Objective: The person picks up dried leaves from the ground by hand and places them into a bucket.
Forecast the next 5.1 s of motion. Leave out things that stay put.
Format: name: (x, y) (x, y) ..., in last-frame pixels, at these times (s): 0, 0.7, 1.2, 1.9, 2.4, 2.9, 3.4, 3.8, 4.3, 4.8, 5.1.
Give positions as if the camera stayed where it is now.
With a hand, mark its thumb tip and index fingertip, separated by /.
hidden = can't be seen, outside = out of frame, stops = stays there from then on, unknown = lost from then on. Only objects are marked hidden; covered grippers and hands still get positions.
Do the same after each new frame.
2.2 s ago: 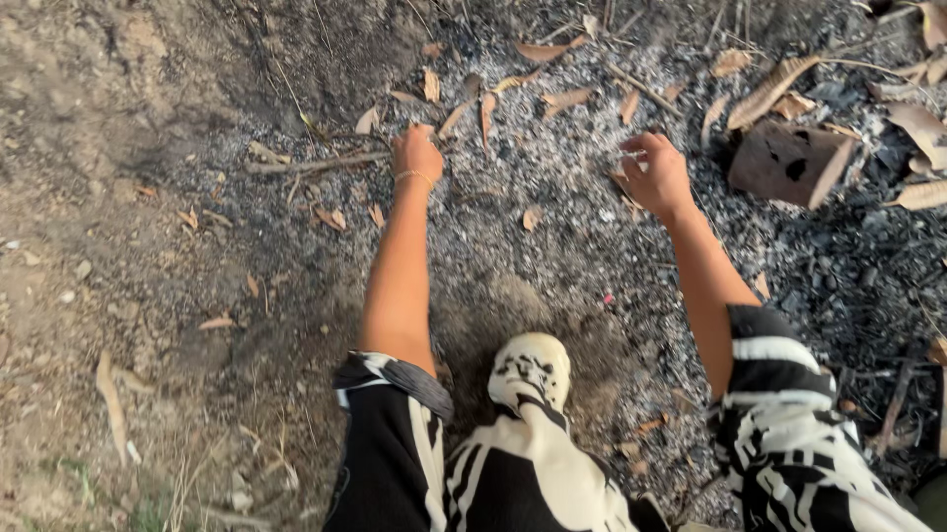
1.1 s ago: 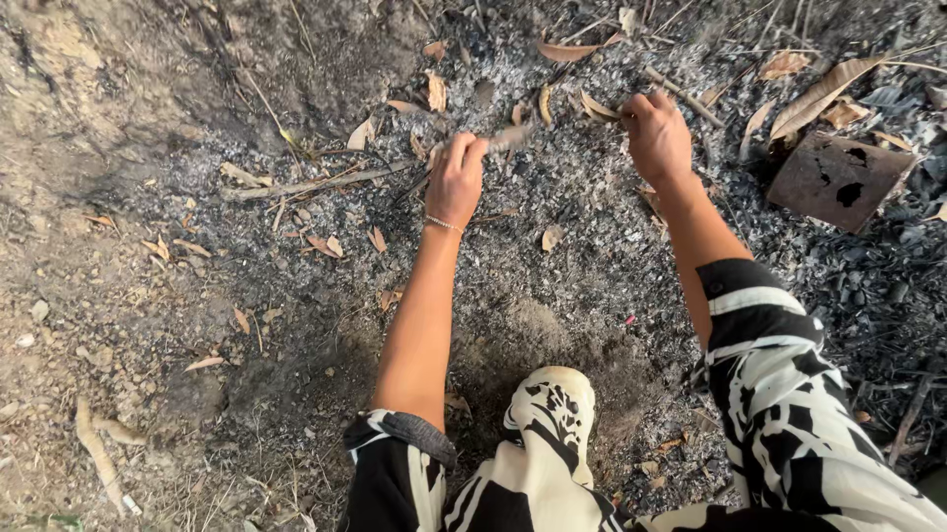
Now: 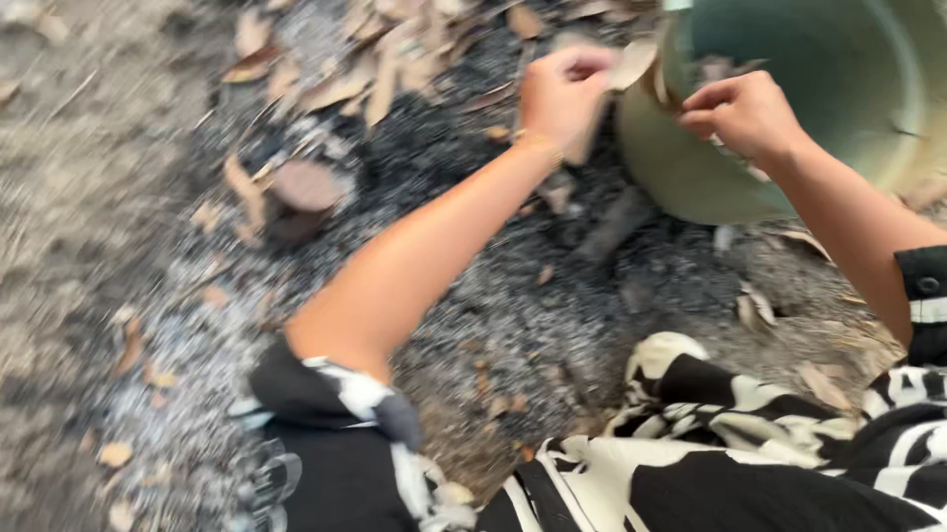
long curled tan leaf: (244, 192) (244, 192) (244, 192) (244, 192) (244, 192) (244, 192) (244, 192) (274, 176) (250, 189) (275, 220) (277, 261)
curved orange-brown leaf: (146, 344) (146, 344) (146, 344) (146, 344) (146, 344) (160, 326) (153, 311) (221, 284) (257, 272) (263, 269) (251, 262)
small narrow brown leaf: hidden hidden (279, 318) (288, 311) (234, 267) (200, 302) (198, 272) (267, 222) (257, 226) (291, 253) (290, 293)
left hand: (604, 70)/(612, 57) (523, 99)/(525, 89) (241, 332)/(242, 326) (275, 302)/(276, 296) (213, 309)/(212, 310) (161, 342)/(165, 336) (177, 328)/(172, 327) (224, 298)/(218, 289) (249, 287)/(254, 280) (253, 281)/(255, 281) (250, 276)/(249, 276)
right hand: (688, 123)/(688, 111) (656, 75)/(651, 60) (338, 270)/(336, 261) (314, 307)/(314, 297) (271, 268)/(275, 258) (236, 288)/(231, 285) (239, 265)/(236, 260) (304, 213)/(303, 202) (297, 228)/(299, 224) (328, 262)/(331, 255) (332, 298)/(331, 290)

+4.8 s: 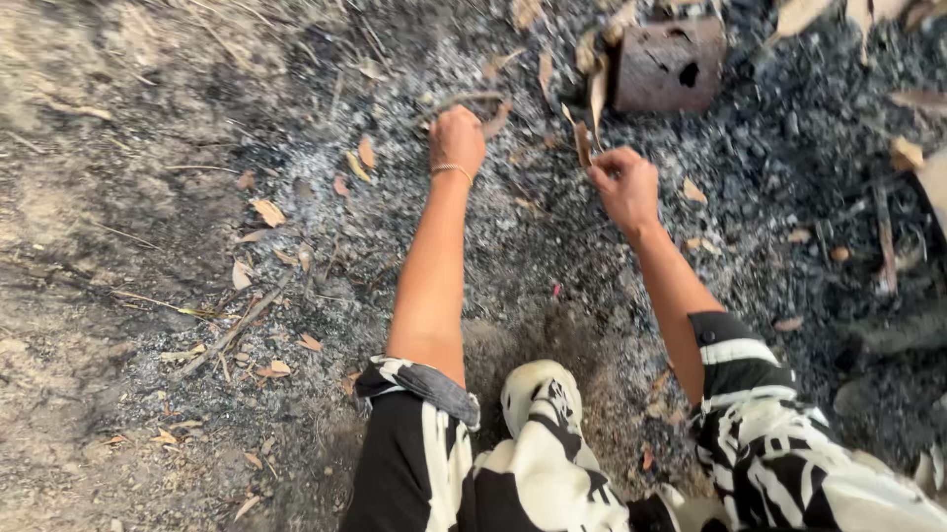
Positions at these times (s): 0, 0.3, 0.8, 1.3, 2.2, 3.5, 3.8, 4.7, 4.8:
long curled tan leaf: (598, 92) (567, 143) (528, 149) (615, 168) outside hidden hidden hidden hidden
curved orange-brown leaf: (496, 118) (505, 109) (463, 150) (571, 150) outside hidden hidden hidden hidden
small narrow brown leaf: (582, 143) (545, 184) (514, 210) (631, 195) hidden hidden hidden hidden hidden
left hand: (476, 124)/(476, 125) (493, 124)/(489, 122) (451, 171)/(444, 166) (551, 162)/(550, 156) outside outside outside (902, 399)/(909, 386) (904, 399)/(915, 388)
right hand: (592, 173)/(598, 166) (569, 215)/(572, 205) (538, 220)/(537, 216) (657, 213)/(653, 207) outside outside outside outside outside

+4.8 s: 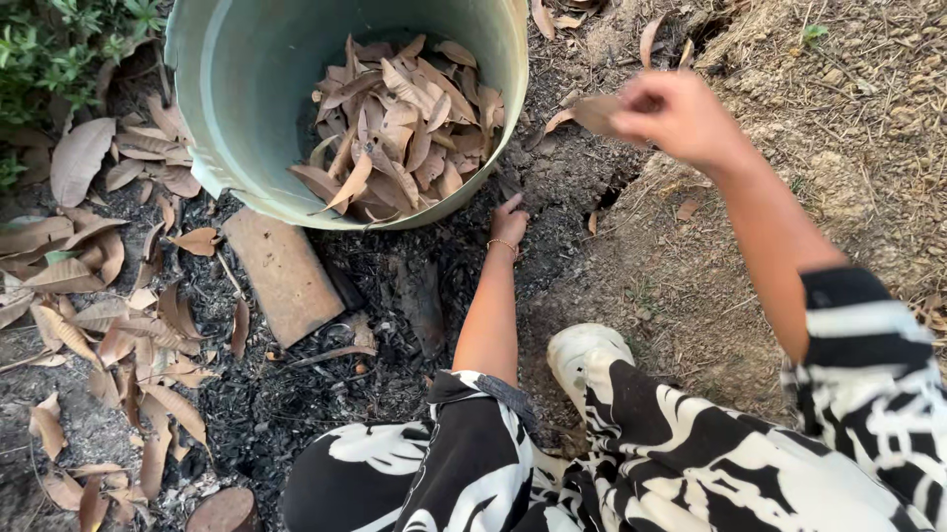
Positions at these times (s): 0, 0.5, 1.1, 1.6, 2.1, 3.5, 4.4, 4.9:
green plastic bucket: (349, 96) (339, 127) (348, 74) outside outside stops
slender tan leaf: (562, 118) (562, 118) (562, 118) (562, 118) (555, 31) hidden hidden hidden
large pinkish-brown leaf: hidden hidden hidden hidden (500, 99) outside hidden hidden
left hand: (525, 215)/(519, 192) (405, 225)/(410, 213) (443, 131)/(441, 140) (514, 49)/(485, 41) (464, 94)/(458, 107) (459, 45)/(456, 21) (516, 176)/(517, 172) (512, 200)/(499, 192)
right hand: (615, 122)/(623, 116) (563, 124)/(572, 106) (644, 69)/(646, 47) (615, 142)/(580, 133) (599, 48)/(577, 41) (515, 140)/(505, 148) (536, 37)/(514, 40) (503, 127)/(494, 128)

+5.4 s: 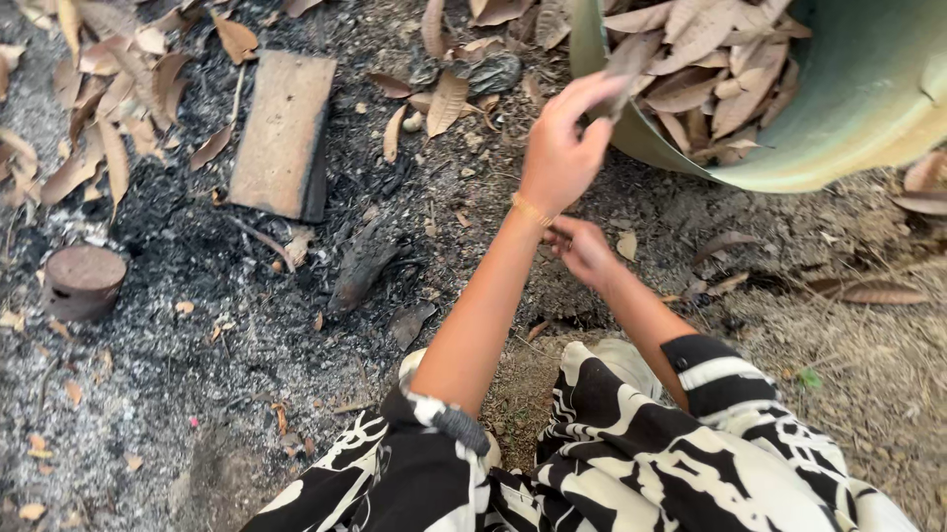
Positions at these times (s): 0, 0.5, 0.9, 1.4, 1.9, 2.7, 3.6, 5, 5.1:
green plastic bucket: (762, 77) (762, 77) (762, 77) (762, 77) (762, 77) (747, 103) (712, 60) outside outside
broad ribbed brown leaf: (611, 165) (674, 164) hidden hidden hidden hidden hidden hidden hidden
small pale yellow leaf: (626, 244) (626, 244) (626, 244) (630, 241) (706, 218) hidden hidden hidden hidden
curved dark grey-brown leaf: (725, 242) (725, 242) (725, 242) (725, 242) (747, 239) (785, 235) hidden hidden hidden
left hand: (597, 123)/(616, 83) (553, 105)/(569, 73) (555, 206)/(564, 197) (573, 226)/(578, 213) (595, 144)/(600, 149) (653, 151)/(655, 159) (637, 168)/(643, 172) outside outside
right hand: (556, 218)/(547, 220) (676, 217)/(655, 232) (628, 241)/(623, 231) (618, 278)/(624, 254) (755, 234)/(733, 230) (755, 244)/(749, 237) (871, 298)/(904, 287) outside outside

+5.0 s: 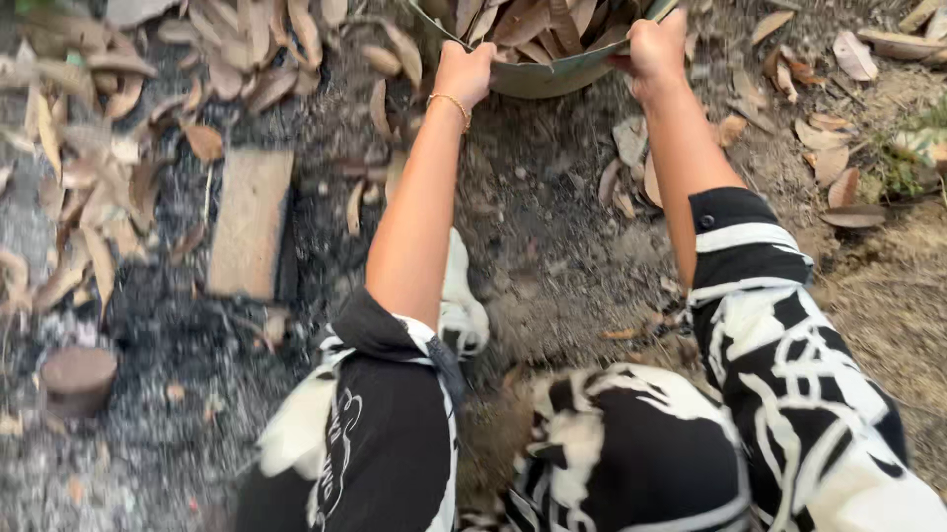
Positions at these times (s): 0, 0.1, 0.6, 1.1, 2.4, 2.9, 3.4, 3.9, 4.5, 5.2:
green plastic bucket: (547, 37) (544, 16) outside stops
pale beige leaf: hidden hidden hidden hidden outside outside outside outside (439, 69) (460, 80)
thin reddish-brown leaf: hidden hidden hidden hidden (417, 118) (417, 118) (417, 118) (417, 118) (422, 125) (301, 17)
left hand: (488, 45)/(474, 48) (493, 15)/(490, 21) (394, 41)/(393, 37) (386, 123)/(366, 111) outside (356, 168)/(355, 158) outside outside (396, 130)/(404, 121) (299, 25)/(297, 19)
right hand: (639, 30)/outside outside (510, 94)/(516, 85) (428, 91)/(413, 81) (425, 85)/(419, 75) (431, 85)/(431, 82) outside (441, 28)/(429, 18) (463, 85)/(467, 83) (486, 67)/(480, 69)

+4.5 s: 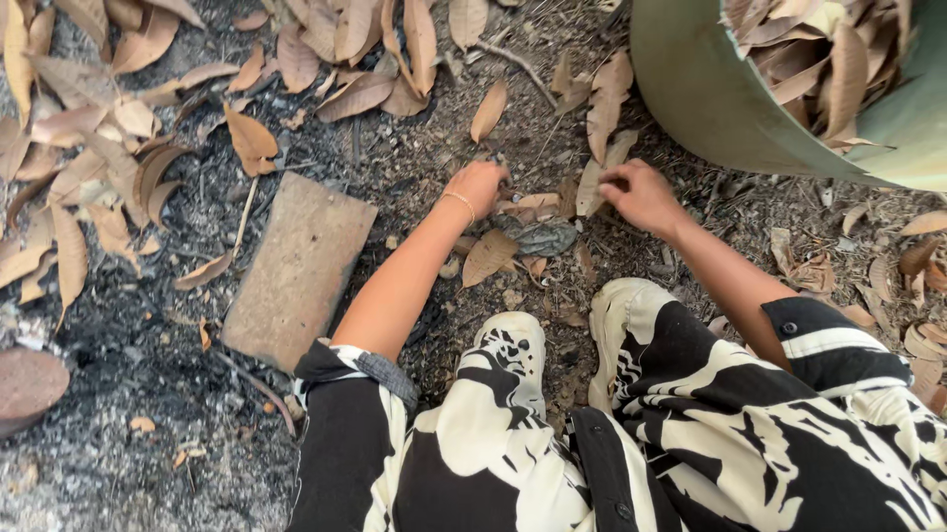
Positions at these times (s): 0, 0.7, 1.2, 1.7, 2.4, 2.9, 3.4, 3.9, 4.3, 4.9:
small orange oval leaf: (488, 111) (488, 111) (488, 111) (487, 109) (487, 106) outside hidden hidden hidden hidden
pale beige leaf: (598, 180) (614, 199) (584, 188) (802, 27) (796, 37) stops
wavy orange-brown leaf: (607, 103) (607, 103) (607, 103) (607, 103) (556, 71) (623, 64) (713, 56) stops
thin reddish-brown leaf: (530, 204) (461, 73) outside hidden hidden hidden hidden hidden hidden hidden
narrow dark brown leaf: hidden hidden (500, 172) (500, 172) (500, 172) (500, 172) (500, 172) (498, 165) (507, 29) hidden
left hand: (493, 193)/(504, 184) (444, 67)/(442, 57) outside unknown
right hand: (602, 188)/(603, 182) (645, 188)/(637, 187) (616, 211)/(601, 216) (732, 175)/(759, 109) (567, 131)/(542, 125) (682, 113)/(705, 41) (585, 185)/(580, 168) (585, 198)/(583, 196) (686, 130)/(748, 45) (580, 203)/(568, 185)

